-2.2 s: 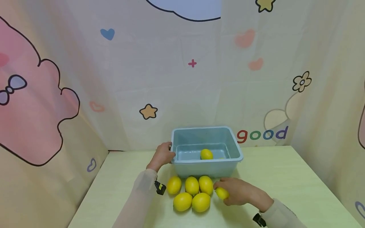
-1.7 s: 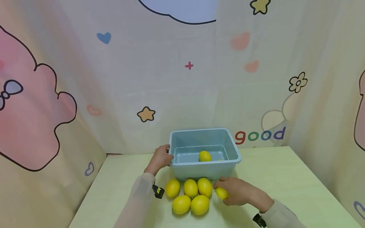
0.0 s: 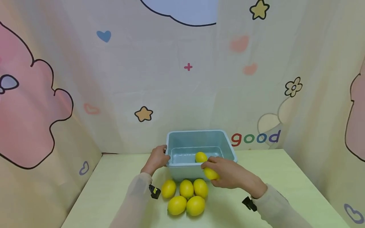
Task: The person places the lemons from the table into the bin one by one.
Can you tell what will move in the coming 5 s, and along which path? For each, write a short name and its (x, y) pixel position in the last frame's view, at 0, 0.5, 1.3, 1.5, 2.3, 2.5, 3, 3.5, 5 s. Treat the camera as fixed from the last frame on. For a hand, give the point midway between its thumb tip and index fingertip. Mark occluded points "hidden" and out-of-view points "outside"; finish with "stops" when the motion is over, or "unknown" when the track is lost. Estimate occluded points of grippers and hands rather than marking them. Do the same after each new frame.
yellow lemon: (211, 173) (208, 163) (203, 149) (202, 144) (199, 137) (196, 140) (192, 143) (192, 146) (181, 162)
right hand: (208, 172) (204, 162) (199, 148) (199, 144) (195, 138) (193, 140) (190, 144) stops

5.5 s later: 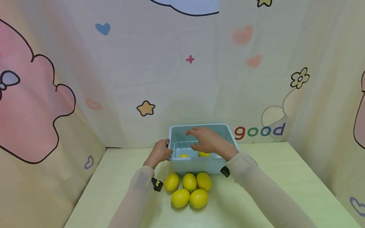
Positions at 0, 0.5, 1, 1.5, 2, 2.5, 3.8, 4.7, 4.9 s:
yellow lemon: (198, 199) (198, 199) (198, 199) (198, 199) (198, 199) (197, 200) (197, 210) (200, 211) (200, 210)
right hand: (190, 140) (190, 147) (189, 158) (191, 172) (193, 186) (193, 196) (194, 207) (199, 208) (198, 208)

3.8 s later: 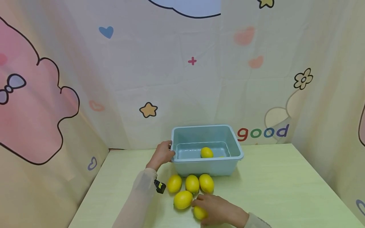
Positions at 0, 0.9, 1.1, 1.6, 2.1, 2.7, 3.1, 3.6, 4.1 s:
yellow lemon: (200, 212) (203, 213) (203, 212) (204, 206) (207, 192) (210, 181) (211, 172) (215, 161) (220, 149)
right hand: (197, 209) (201, 210) (201, 210) (201, 203) (203, 190) (205, 179) (206, 170) (210, 160) (214, 149)

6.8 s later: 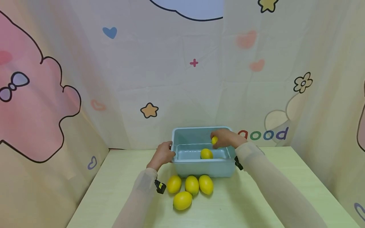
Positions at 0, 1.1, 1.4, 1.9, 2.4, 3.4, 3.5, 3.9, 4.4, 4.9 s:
yellow lemon: (215, 141) (218, 156) stops
right hand: (212, 142) (214, 144) (214, 143) (222, 141) (229, 140) (234, 142) stops

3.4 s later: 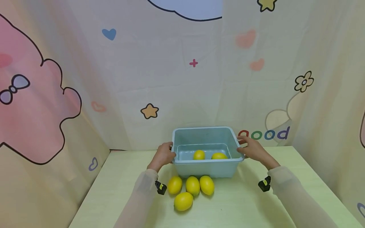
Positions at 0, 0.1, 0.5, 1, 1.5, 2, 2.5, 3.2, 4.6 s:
left hand: (178, 147) (178, 147) (178, 147) (179, 147) (179, 147) (181, 142) (182, 142) (182, 149) (194, 189)

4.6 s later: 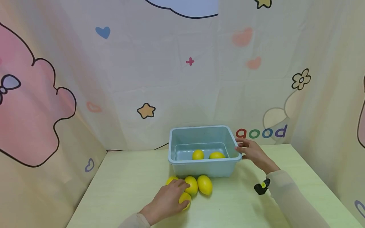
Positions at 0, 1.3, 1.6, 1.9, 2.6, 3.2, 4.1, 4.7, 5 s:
yellow lemon: (184, 201) (184, 210) (184, 210) (186, 209) (184, 195) (183, 185) (180, 165) (180, 159) (180, 155)
left hand: (191, 189) (189, 205) (189, 207) (191, 206) (191, 191) (189, 181) (186, 162) (187, 155) (187, 153)

